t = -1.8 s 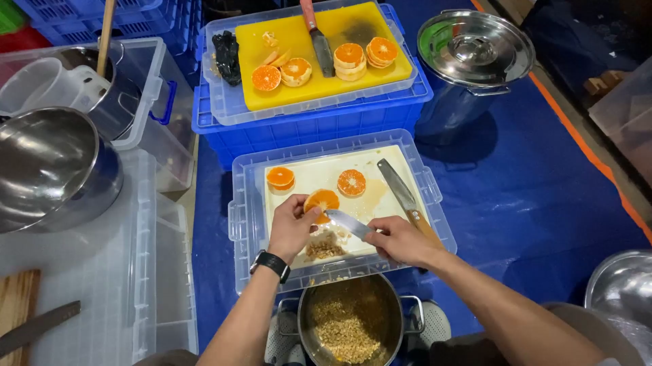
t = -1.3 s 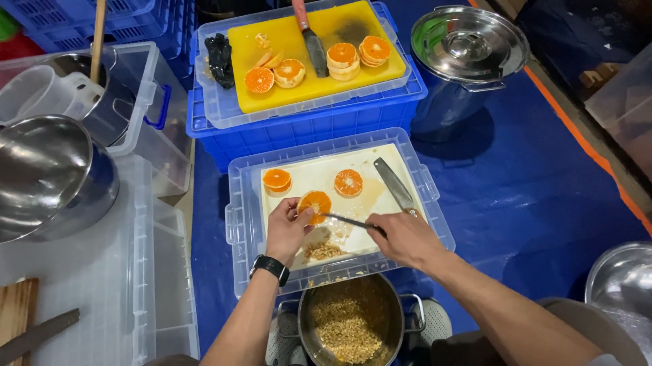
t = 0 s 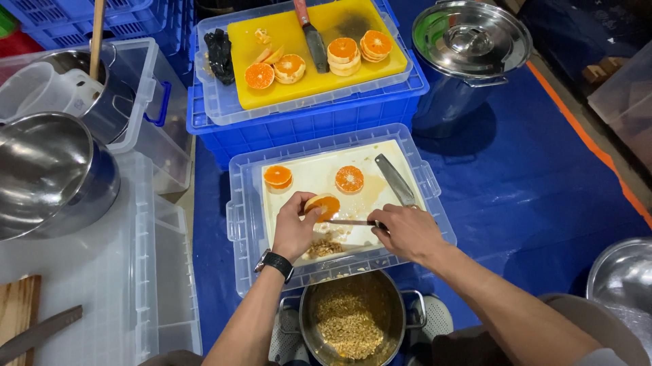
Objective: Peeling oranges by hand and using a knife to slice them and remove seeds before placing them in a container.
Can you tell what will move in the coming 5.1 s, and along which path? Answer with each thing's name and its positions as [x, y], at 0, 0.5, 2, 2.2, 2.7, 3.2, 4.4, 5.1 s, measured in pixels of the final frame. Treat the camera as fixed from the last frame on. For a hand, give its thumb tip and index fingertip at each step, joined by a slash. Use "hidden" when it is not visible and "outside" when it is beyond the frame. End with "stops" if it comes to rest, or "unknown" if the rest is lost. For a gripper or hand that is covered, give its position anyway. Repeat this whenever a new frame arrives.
right hand: [377, 228]/[375, 225] [375, 233]/[373, 229] [378, 213]/[376, 222] [378, 212]/[380, 223] [373, 216]/[380, 224] [370, 226]/[376, 228] [373, 220]/[383, 229] [374, 218]/[374, 230]

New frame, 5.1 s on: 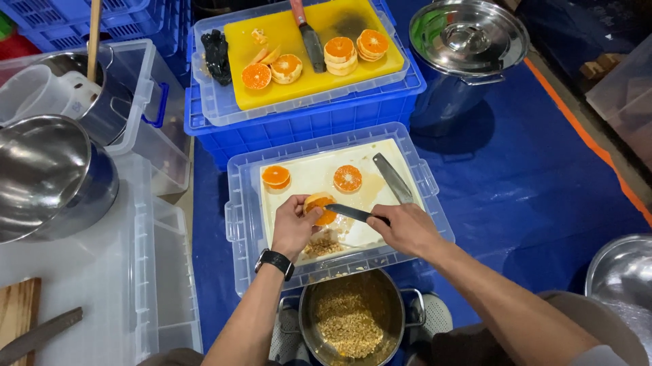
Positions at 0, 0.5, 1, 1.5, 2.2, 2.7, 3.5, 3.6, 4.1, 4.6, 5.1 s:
left hand: [320, 209]/[315, 201] [315, 207]/[307, 202] [316, 206]/[301, 197] [323, 208]/[314, 195] [319, 204]/[311, 196] [321, 205]/[311, 197] [321, 204]/[305, 197] [321, 203]/[304, 196] [323, 204]/[308, 198] stops
right hand: [374, 215]/[374, 227] [373, 214]/[379, 222] [377, 210]/[383, 213] [373, 213]/[381, 228] [378, 213]/[382, 225] [376, 216]/[375, 223] [372, 226]/[377, 238] [371, 225]/[373, 238] [379, 218]/[381, 239] [376, 219]/[383, 236] [380, 211]/[383, 225]

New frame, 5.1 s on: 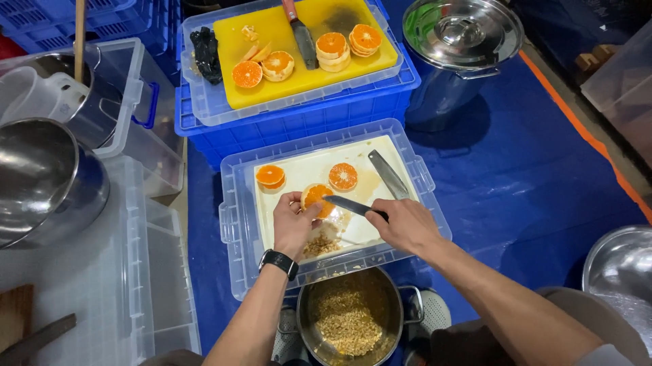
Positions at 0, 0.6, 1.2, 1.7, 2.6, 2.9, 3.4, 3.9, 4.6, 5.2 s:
black-handled knife: [360, 208] [360, 214] [357, 219] [363, 213] [357, 217] [358, 224] [357, 210] [359, 210] [361, 215] [373, 225]
left hand: [320, 205]/[306, 197] [313, 207]/[301, 197] [319, 205]/[309, 197] [316, 210]/[303, 201] [314, 209]/[305, 196] [313, 209]/[302, 196] [317, 207]/[310, 198] [317, 211]/[313, 200] [318, 215]/[314, 205] [290, 192]/[296, 197]
right hand: [375, 208]/[378, 222] [372, 214]/[376, 220] [364, 226]/[372, 241] [372, 222]/[375, 236] [365, 221]/[368, 222] [367, 222]/[373, 222] [372, 213]/[373, 220] [376, 215]/[375, 222] [374, 218]/[374, 229] [385, 224]/[388, 229]

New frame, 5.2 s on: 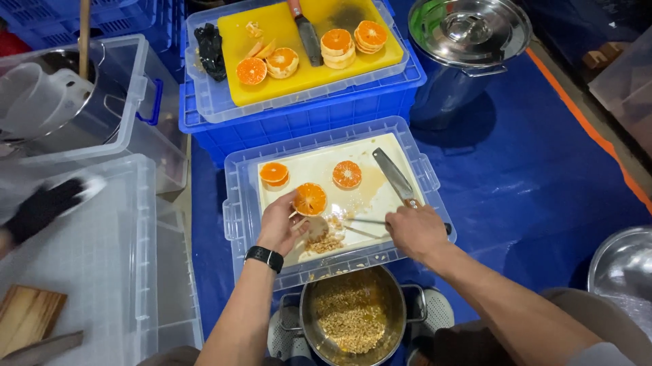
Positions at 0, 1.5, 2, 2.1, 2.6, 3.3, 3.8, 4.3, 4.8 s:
black-handled knife: [377, 222] [360, 216] [366, 215] [365, 213] [373, 215] [367, 210] [376, 222] [369, 222] [359, 227]
peeled orange slice: [310, 199] [323, 209] [325, 210] [325, 211] [326, 210] [332, 210] [310, 201] [311, 200] [305, 196]
left hand: [294, 188]/[300, 193] [323, 213]/[320, 206] [322, 211]/[321, 208] [323, 209]/[321, 208] [322, 205]/[321, 206] [325, 204]/[327, 201] [297, 193]/[301, 191] [313, 207]/[304, 186] [307, 204]/[293, 185]
right hand: [389, 220]/[392, 225] [372, 218]/[375, 229] [380, 221]/[378, 226] [382, 218]/[380, 220] [381, 216]/[378, 214] [380, 215]/[380, 214] [390, 229]/[392, 224] [385, 232]/[383, 226] [370, 235]/[365, 232]

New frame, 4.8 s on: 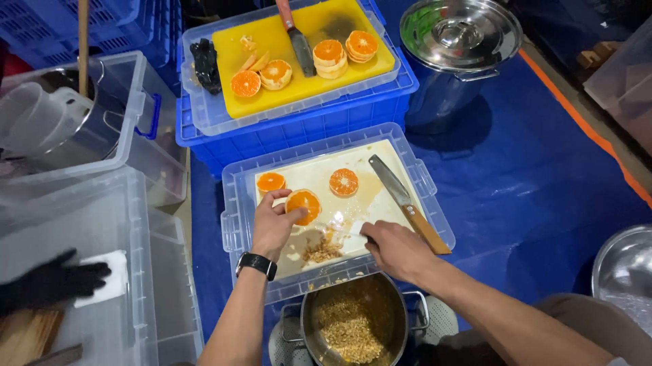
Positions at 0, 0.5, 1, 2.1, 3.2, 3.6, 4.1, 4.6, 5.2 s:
black-handled knife: [359, 236] [355, 240] [381, 232] [379, 220] [346, 229] [344, 227] [340, 230] [345, 216] [350, 217]
peeled orange slice: [303, 207] [311, 208] [275, 183] [265, 183] stops
peeled orange slice with seeds: [343, 182] [343, 182] [343, 182] [329, 202] [304, 229] [303, 223] [296, 217] [295, 217] [301, 222]
left hand: [306, 214]/[292, 195] [312, 214]/[301, 197] [268, 184]/[255, 181] [331, 206]/[318, 201] [314, 230]/[305, 220] [316, 226]/[308, 217] [307, 221]/[300, 210] [306, 218]/[296, 211] [313, 224]/[306, 210]
right hand: [370, 244]/[365, 241] [376, 251]/[372, 247] [394, 242]/[393, 241] [393, 232]/[393, 228] [359, 235]/[363, 242] [359, 228]/[366, 233] [355, 228]/[363, 232] [359, 225]/[363, 229] [366, 222]/[369, 222]

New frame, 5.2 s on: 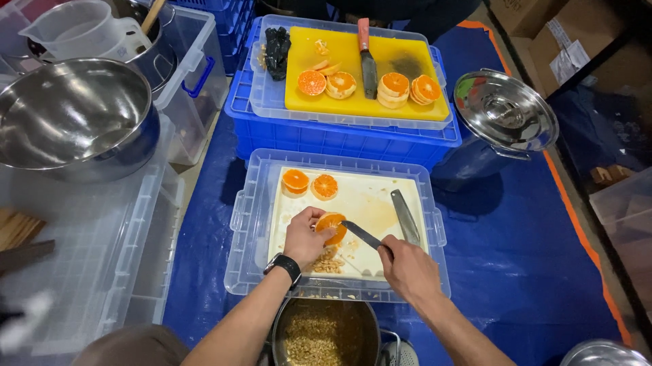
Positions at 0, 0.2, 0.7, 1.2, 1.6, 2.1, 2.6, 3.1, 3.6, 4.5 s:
left hand: [331, 234]/[328, 219] [333, 230]/[327, 219] [334, 231]/[328, 218] [332, 231]/[327, 216] [333, 229]/[326, 215] [325, 223]/[317, 211] [330, 226]/[319, 213] [333, 224]/[320, 212] [328, 223]/[318, 212] [334, 226]/[327, 212]

